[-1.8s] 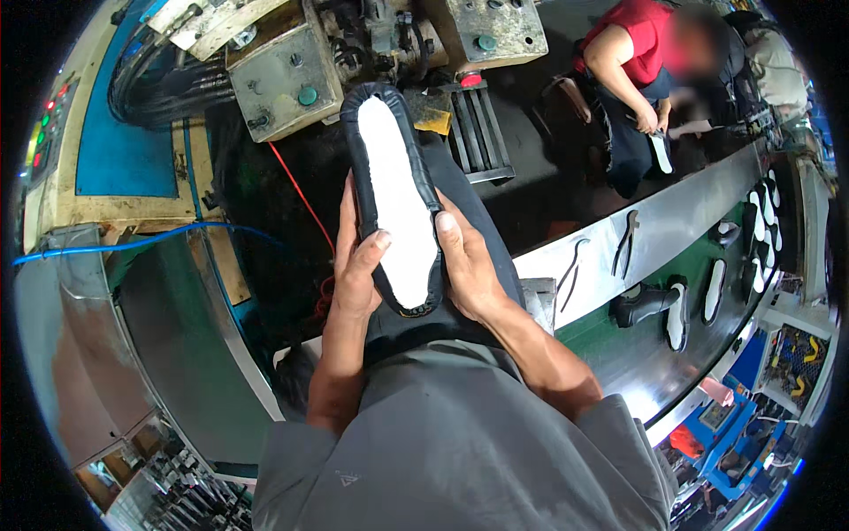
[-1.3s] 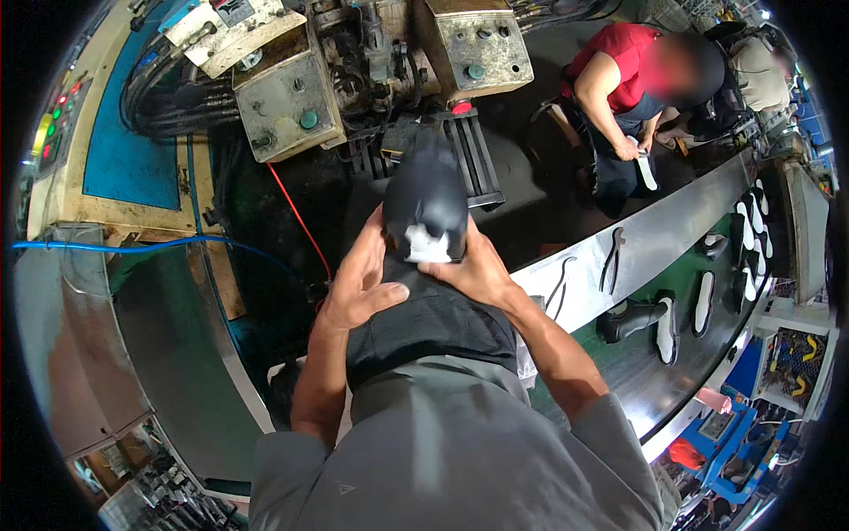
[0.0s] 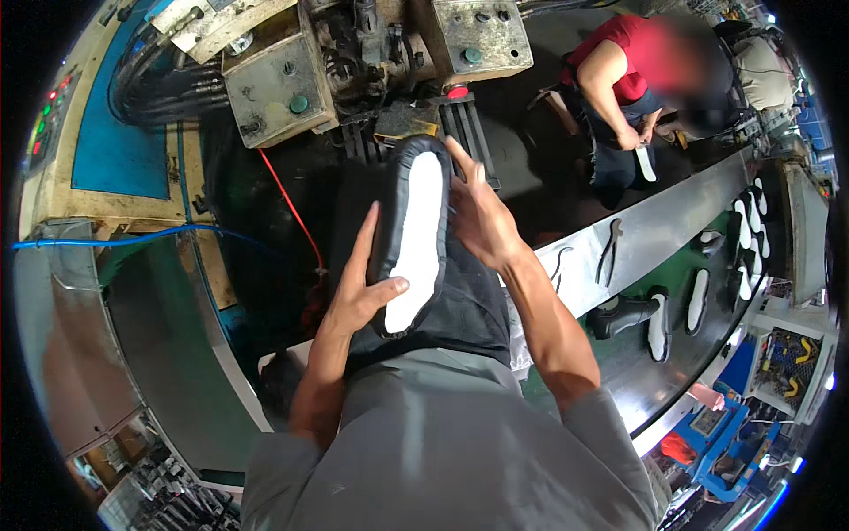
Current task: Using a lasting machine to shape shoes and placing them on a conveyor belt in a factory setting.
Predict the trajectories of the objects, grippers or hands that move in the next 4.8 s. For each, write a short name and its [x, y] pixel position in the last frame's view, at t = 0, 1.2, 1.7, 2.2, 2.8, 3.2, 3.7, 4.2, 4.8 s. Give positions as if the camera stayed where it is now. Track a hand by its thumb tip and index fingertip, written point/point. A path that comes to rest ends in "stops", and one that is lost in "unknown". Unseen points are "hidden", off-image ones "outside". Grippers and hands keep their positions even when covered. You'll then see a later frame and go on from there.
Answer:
black shoe with white insole: [414, 236] [160, 285] [140, 265] stops
black shoe with white insole: [621, 316] [621, 316] [621, 316] [621, 325] [565, 273] [414, 272] [390, 248] [395, 226] [424, 212]
left hand: [404, 283]/[376, 203] [196, 286]/[172, 285] [272, 250]/[273, 236] [326, 219]/[326, 203] [532, 240]/[529, 200] [399, 223]/[391, 182] [388, 305]/[378, 207] [386, 232]/[380, 177] [393, 192]/[404, 166]
right hand: [470, 172]/[444, 150] [492, 223]/[483, 215] [609, 330]/[606, 331] [627, 308]/[627, 323] [508, 340]/[499, 302] [417, 303]/[446, 251] [429, 271]/[460, 205] [429, 270]/[448, 199] [453, 290]/[421, 254]

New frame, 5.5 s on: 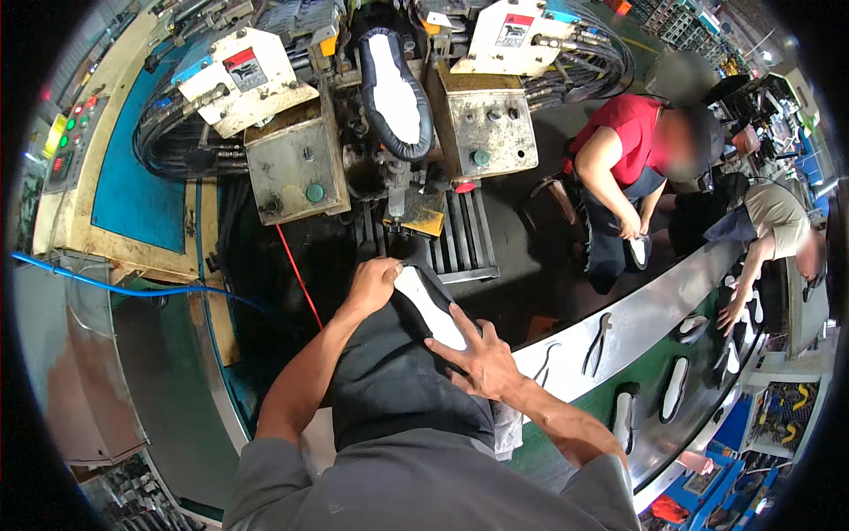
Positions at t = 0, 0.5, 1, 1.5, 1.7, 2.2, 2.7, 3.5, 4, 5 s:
black shoe with white insole: [394, 93] [390, 89] [264, 241] [316, 254] [328, 238] [347, 207] [337, 253] [441, 339] [454, 350] [453, 351]
black shoe with white insole: [430, 312] [486, 196] [391, 74] [382, 63] [378, 61] hidden hidden hidden hidden hidden
left hand: [398, 266]/[398, 265] [380, 71]/[391, 78] [229, 261]/[294, 237] [299, 267]/[321, 248] [319, 253]/[323, 229] [340, 235]/[335, 206] [318, 262]/[319, 241] [400, 329]/[393, 323] [408, 332]/[405, 324] [410, 330]/[404, 325]
right hand: [456, 373]/[430, 343] [478, 271]/[471, 216] [389, 137]/[378, 88] [382, 124]/[372, 81] [370, 91]/[367, 53] [370, 78]/[373, 45] [364, 309]/[373, 253] [456, 309]/[464, 301] [462, 319]/[470, 314] [464, 325]/[473, 321]

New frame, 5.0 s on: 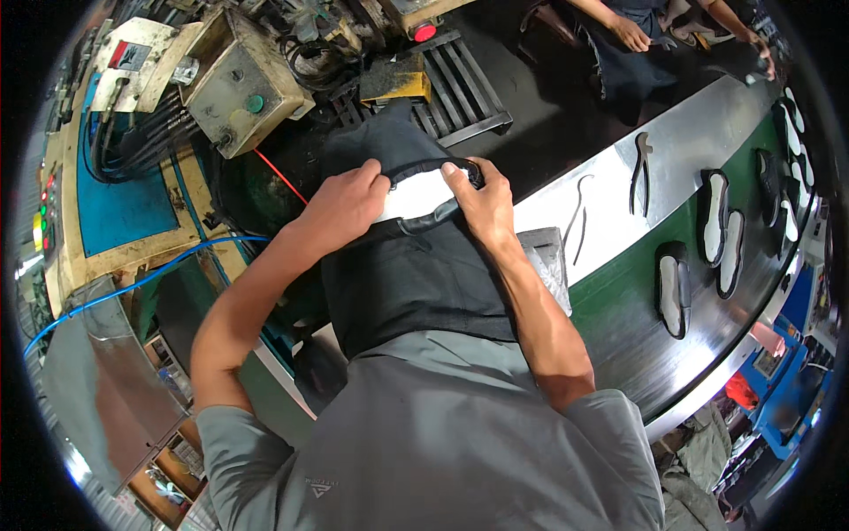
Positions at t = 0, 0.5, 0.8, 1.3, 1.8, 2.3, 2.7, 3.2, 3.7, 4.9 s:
black shoe with white insole: [415, 196] [397, 215] [372, 232] [266, 219] [206, 289] [184, 309] [156, 295] stops
black shoe with white insole: hidden hidden hidden hidden outside outside outside [271, 17] [295, 158] [182, 313]
left hand: [381, 193]/[373, 190] [401, 210]/[408, 188] [399, 251]/[403, 191] [347, 232]/[330, 192] [313, 281]/[293, 244] [214, 294]/[207, 290] [208, 22]/[232, 15] [229, 12]/outside [271, 196]/[269, 148] [353, 163]/[364, 148]
right hand: [448, 168]/[468, 164] [456, 188]/[469, 168] [432, 205]/[445, 177] [374, 178]/[408, 203] [293, 219]/[311, 190] [381, 201]/[383, 199] [388, 190]/[382, 195] outside [272, 118]/[294, 81] [670, 327]/[674, 327]

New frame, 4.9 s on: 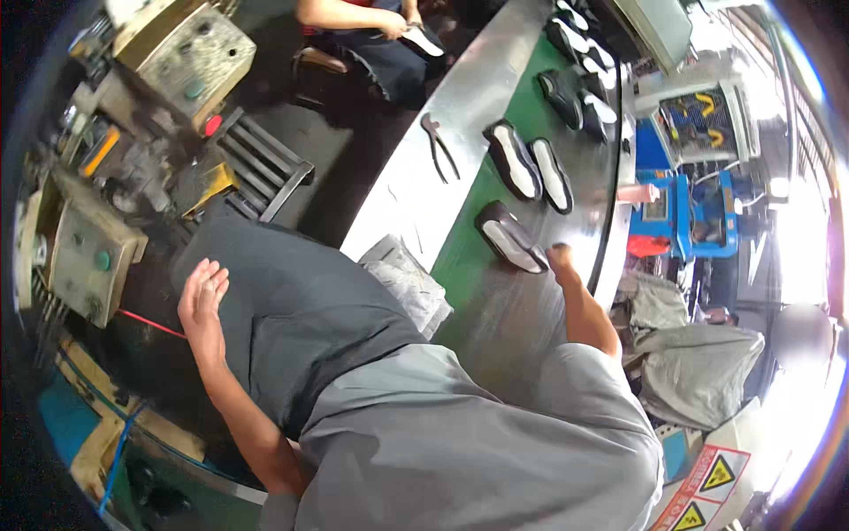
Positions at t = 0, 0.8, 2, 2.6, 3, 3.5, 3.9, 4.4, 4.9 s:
black shoe with white insole: [511, 239] [421, 213] [240, 347] [234, 351] [191, 357] [221, 303] [247, 292] [254, 295] [245, 290]
left hand: [200, 282]/[201, 264] [402, 236]/[375, 194] [205, 306]/[187, 280] [204, 351]/[175, 320] [205, 396]/[156, 340] [242, 322]/[234, 296] [199, 266]/[190, 250] [195, 269]/[191, 252] [204, 262]/[199, 255]
right hand: [531, 246]/[535, 244] [421, 231]/[420, 213] [230, 321]/[205, 262] [290, 367]/[259, 293] [292, 313]/[222, 296] [274, 322]/[243, 276] [328, 325]/[282, 325] [326, 327]/[288, 334] [329, 317]/[283, 326]

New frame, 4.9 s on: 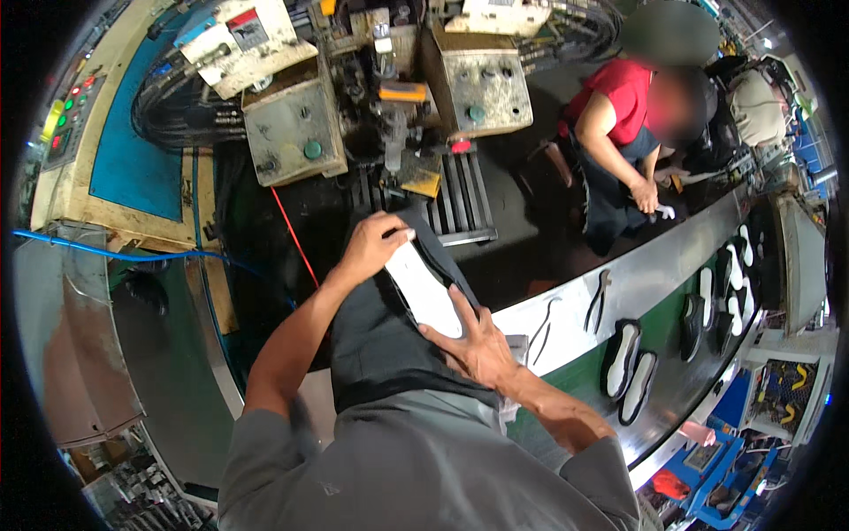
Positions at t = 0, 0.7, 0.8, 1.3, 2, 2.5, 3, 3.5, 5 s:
black shoe with white insole: [424, 285] [393, 24] [388, 32] [386, 31] outside stops
black shoe with white insole: [621, 358] [621, 358] [621, 358] [621, 358] [621, 358] [621, 358] [621, 358] [617, 366] [437, 288]
left hand: [406, 237]/[405, 229] [413, 202]/[405, 182] [411, 202]/[406, 184] [382, 201]/[381, 186] [378, 201]/[379, 182] [397, 206]/[404, 191] [452, 266]/[461, 263] [449, 269]/[458, 264] [388, 245]/[395, 223]
right hand: [453, 353]/[423, 330] [387, 96]/[384, 50] [382, 99]/[378, 56] [378, 103]/[369, 57] [357, 23]/outside [373, 40]/[375, 2] [569, 434]/[576, 433] [583, 376]/[610, 373] [431, 349]/[417, 312]

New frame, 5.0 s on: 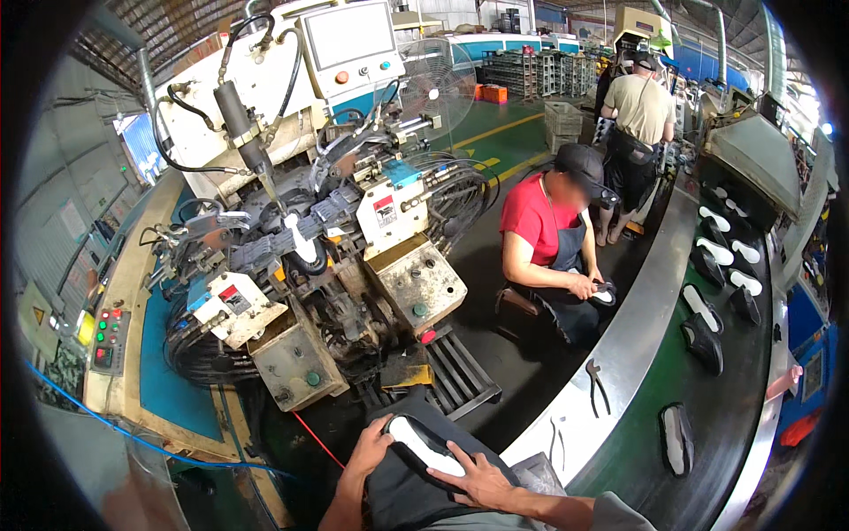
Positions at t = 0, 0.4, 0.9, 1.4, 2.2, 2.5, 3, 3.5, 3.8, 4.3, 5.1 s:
black shoe with white insole: [304, 244] [304, 244] [304, 244] [304, 244] [325, 298] [275, 359] [281, 449] [309, 435] [315, 413] [323, 383] [348, 419]
black shoe with white insole: [424, 449] [424, 445] [428, 447] [428, 445] [371, 310] [321, 282] [322, 284] [317, 285] [309, 258] hidden hidden
left hand: [391, 434]/[391, 416] [389, 418]/[390, 411] [393, 419]/[394, 412] [394, 418]/[394, 412] [324, 291]/[328, 288] [269, 377]/[292, 359] [273, 470]/[311, 451] [309, 458]/[335, 442] [323, 442]/[335, 426] [330, 412]/[340, 403] [352, 429]/[344, 410]
right hand: [455, 497]/[428, 473] [448, 493]/[421, 473] [452, 494]/[424, 477] [455, 492]/[428, 473] [420, 384]/[393, 350] [354, 335]/[325, 302] [342, 331]/[320, 302] [336, 327]/[316, 298] [316, 294]/[301, 266] [306, 289]/[297, 262] [386, 426]/[384, 429]

